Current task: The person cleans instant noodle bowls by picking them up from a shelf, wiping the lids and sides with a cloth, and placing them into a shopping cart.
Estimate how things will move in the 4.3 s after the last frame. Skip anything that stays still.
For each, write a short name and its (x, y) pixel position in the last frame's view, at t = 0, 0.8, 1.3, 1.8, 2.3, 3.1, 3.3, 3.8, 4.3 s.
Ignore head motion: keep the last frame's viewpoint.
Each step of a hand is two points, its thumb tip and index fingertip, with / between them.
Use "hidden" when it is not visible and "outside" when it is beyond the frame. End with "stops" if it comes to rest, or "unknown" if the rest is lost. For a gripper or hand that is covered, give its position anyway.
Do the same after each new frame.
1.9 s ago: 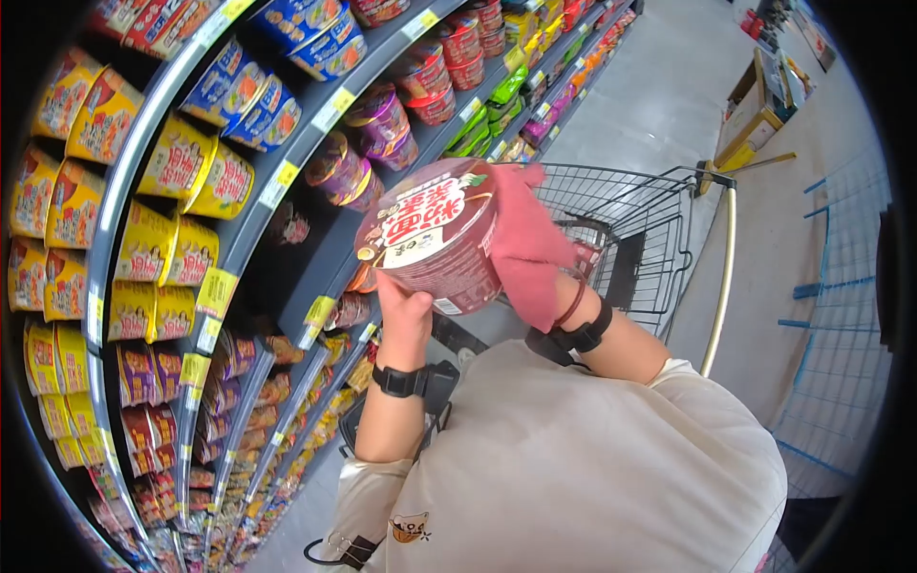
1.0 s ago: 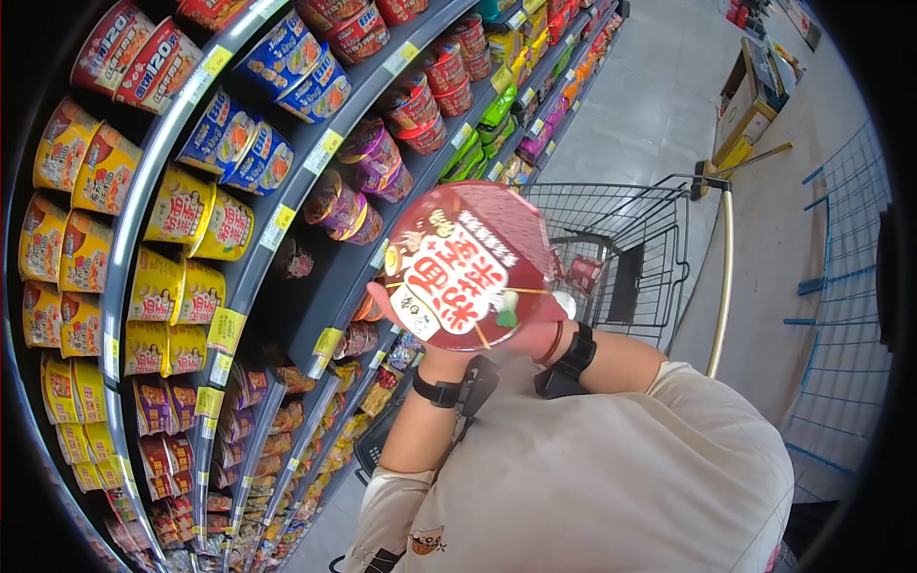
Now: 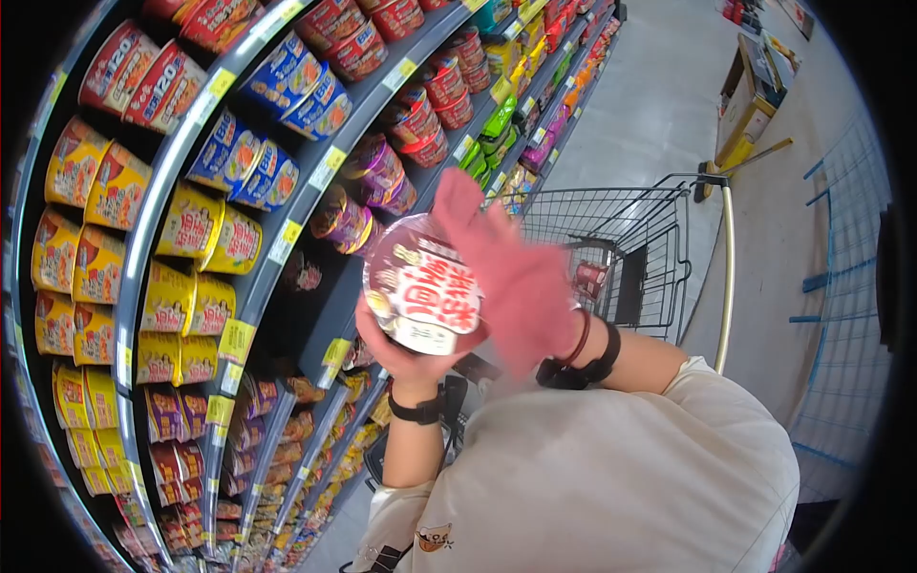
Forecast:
pink cleaning cloth: (509, 279) (551, 279) (611, 262) (627, 278) (514, 249) (464, 322) (397, 326) (347, 356) (358, 337)
maroon instant noodle bowl: (424, 286) (492, 290) (487, 278) (509, 280) (503, 290) stops
maroon instant noodle bowl: (302, 272) (302, 272) (302, 272) (302, 272) (302, 272) (306, 296) (311, 316) (288, 355) (308, 340)
left hand: (475, 332)/(369, 306) (469, 301)/(445, 268) (484, 277)/(461, 272) (503, 294)/(497, 297) (324, 296)/(311, 296) (304, 305)/(294, 304) (313, 343)/(299, 335) (313, 389)/(259, 352) (296, 360)/(293, 334)
right hand: (476, 289)/(461, 232) (521, 255)/(511, 251) (609, 244)/(594, 240) (618, 272)/(632, 244) (506, 255)/(498, 228) (453, 317)/(449, 306) (386, 319)/(383, 310) (320, 332)/(313, 316) (334, 316)/(334, 294)

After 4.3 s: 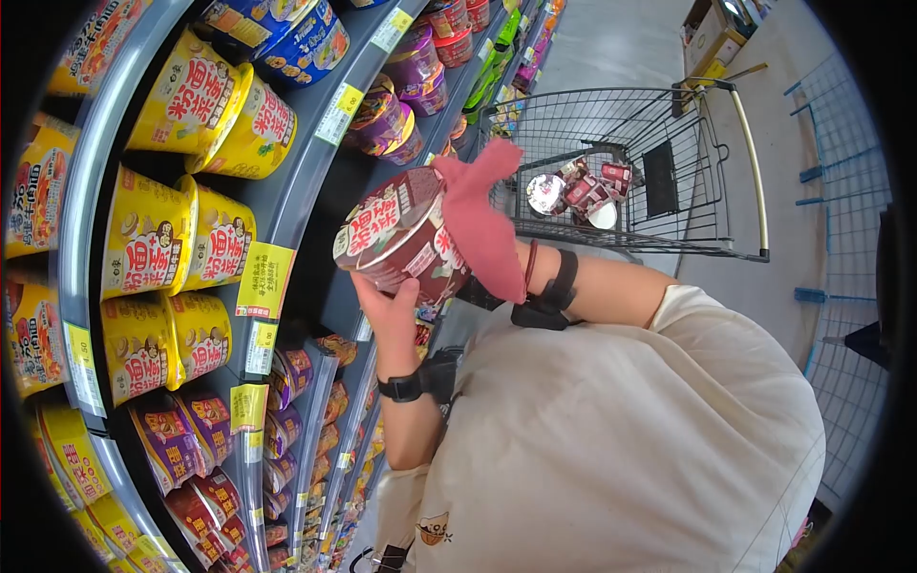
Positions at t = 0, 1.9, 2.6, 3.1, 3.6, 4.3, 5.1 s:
pink cleaning cloth: (480, 218) (542, 191) (578, 157) (674, 155) (708, 156) (702, 131) (750, 202)
maroon instant noodle bowl: (404, 236) (435, 203) (498, 187) (519, 192) (525, 204) (597, 54) (597, 54)
wire shopping cart: (609, 172) (609, 172) (609, 172) (609, 172) (609, 172) (609, 172) (617, 147)
left hand: (391, 271)/(365, 242) (376, 273)/(376, 192) (576, 233)/(527, 171) (581, 202)/(534, 150) (567, 221)/(550, 206) (420, 123)/(386, 116) (521, 200)/(517, 203)
right hand: (440, 195)/(435, 165) (481, 206)/(469, 177) (550, 182)/(547, 144) (654, 129)/(626, 126) (702, 134)/(688, 132) (706, 107)/(697, 103) (765, 188)/(768, 198)

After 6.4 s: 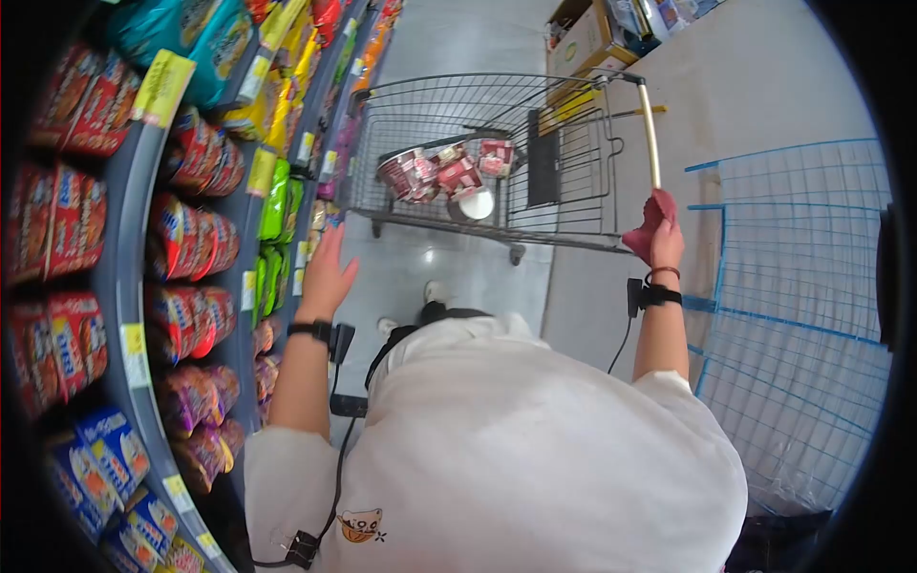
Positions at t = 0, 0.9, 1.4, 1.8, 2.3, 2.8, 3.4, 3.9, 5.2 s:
pink cleaning cloth: (649, 226) (416, 235) (429, 221) (370, 194) (290, 295) (266, 381) (253, 385) (338, 258) (398, 157)
purple instant noodle bowl: (198, 458) (198, 458) (198, 458) (198, 458) (204, 469) (228, 490) (261, 432) (284, 335) (317, 223)
right hand: (659, 216)/(662, 219) (420, 184)/(404, 191) (436, 173)/(418, 179) (407, 194)/(383, 171) (320, 267)/(277, 244) (265, 358)/(234, 353) (247, 406)/(219, 388) (330, 293)/(318, 302) (400, 145)/(334, 159)

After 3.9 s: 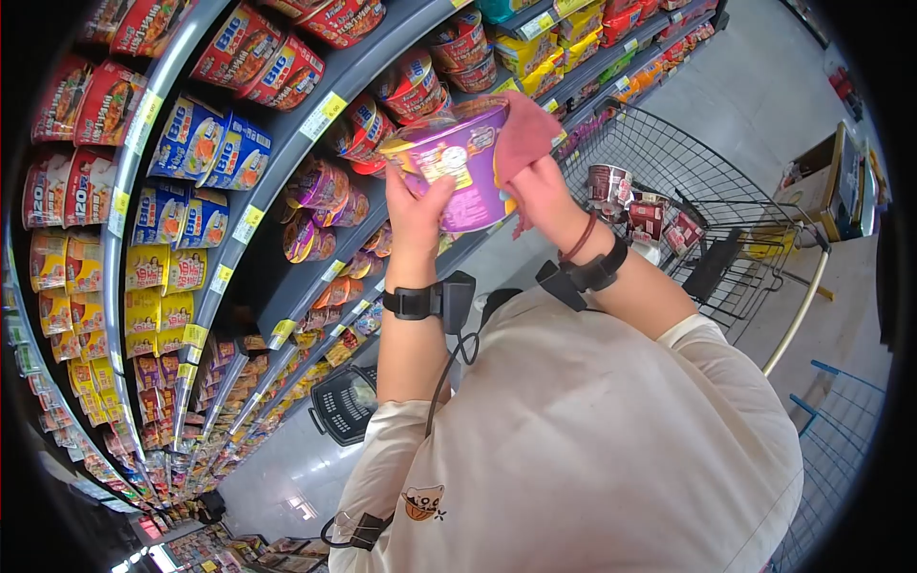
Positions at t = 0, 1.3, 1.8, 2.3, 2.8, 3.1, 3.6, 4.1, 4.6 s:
pink cleaning cloth: (524, 139) (602, 111) (634, 77) (638, 185) (710, 320) (686, 337) (708, 241) (534, 173) (471, 200)
purple instant noodle bowl: (449, 165) (531, 99) (542, 122) (586, 158) (611, 139) (611, 139) (639, 174) stops
left hand: (449, 173)/(419, 138) (561, 177)/(515, 85) (554, 182)/(509, 87) (598, 218)/(601, 166) (625, 145)/(593, 120) (612, 120)/(612, 130) (638, 212)/(640, 213) (506, 165)/(501, 135) (432, 181)/(450, 174)
right hand: (503, 155)/(490, 156) (608, 106)/(562, 81) (606, 114)/(578, 100) (662, 169)/(639, 145) (736, 326)/(731, 301) (712, 343)/(708, 321) (740, 257)/(725, 229) (581, 179)/(564, 163) (462, 164)/(457, 156)

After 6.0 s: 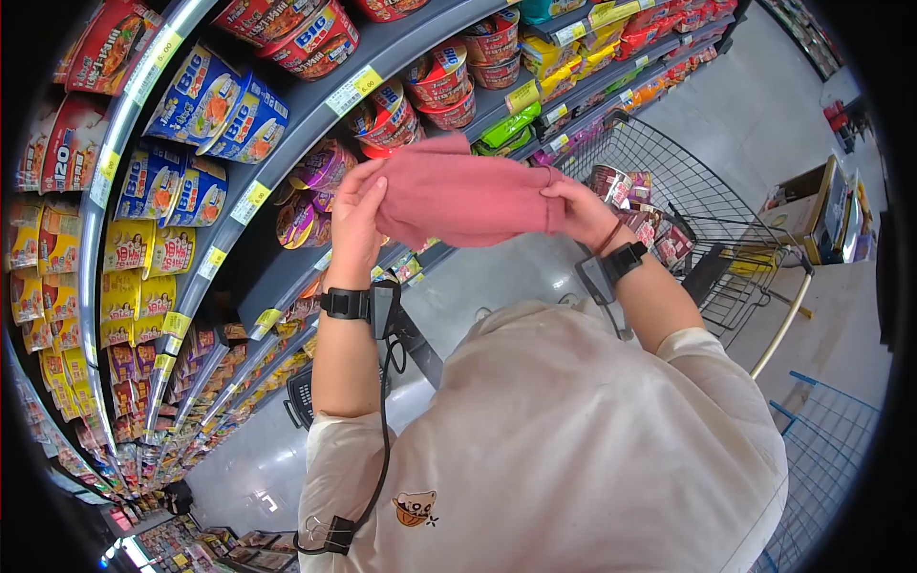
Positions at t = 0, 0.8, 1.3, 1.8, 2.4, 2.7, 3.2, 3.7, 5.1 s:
pink cleaning cloth: (466, 196) (456, 185) (439, 188) (420, 185) (472, 215) (433, 190) (462, 193) (434, 211) (315, 257)
purple instant noodle bowl: (304, 223) (304, 223) (304, 223) (304, 223) (304, 223) (304, 223) (304, 223) (304, 223) (296, 273)
left hand: (381, 182)/(385, 163) (351, 194)/(358, 180) (332, 204)/(327, 181) (326, 201)/(322, 196) (400, 217)/(409, 217) (395, 195)/(428, 181) (486, 237)/(491, 214) (294, 251)/(293, 254) (327, 307)/(286, 252)
right hand: (548, 183)/(525, 176) (552, 158)/(541, 140) (546, 161)/(529, 142) (526, 154)/(512, 140) (499, 154)/(499, 156) (439, 265)/(429, 235) (474, 181)/(444, 184) (414, 212)/(400, 177) (319, 232)/(305, 209)

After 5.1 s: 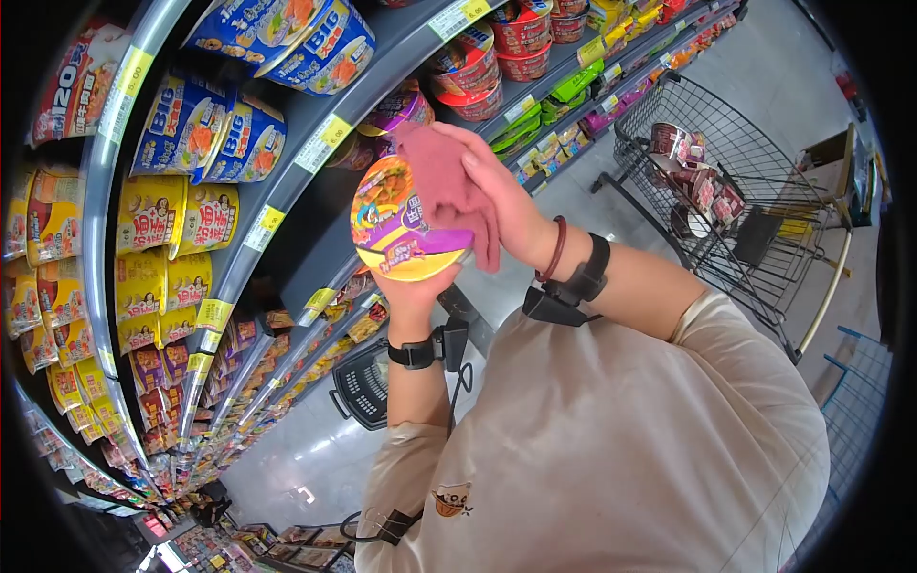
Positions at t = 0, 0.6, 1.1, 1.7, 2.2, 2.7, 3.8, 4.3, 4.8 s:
pink cleaning cloth: (451, 189) (596, 129) (692, 81) (728, 78) (747, 65) (773, 123) (778, 193) (795, 267) (777, 144)
purple instant noodle bowl: (408, 219) (569, 184) (735, 127) (800, 106) (779, 116) hidden (704, 131) (704, 117) (698, 113)
left hand: (463, 257)/(389, 194) (516, 180)/(478, 143) (635, 134)/(557, 91) (702, 135)/(586, 68) (690, 210)/(613, 115) (768, 132)/(713, 47) (678, 148)/(643, 116) (656, 104)/(644, 109) (530, 139)/(517, 129)
right hand: (465, 154)/(433, 129) (597, 169)/(617, 74) (695, 83)/(643, 55) (727, 97)/(684, 71) (758, 86)/(739, 54) (771, 120)/(734, 67) (793, 201)/(772, 206) (809, 269)/(794, 251) (771, 126)/(764, 98)

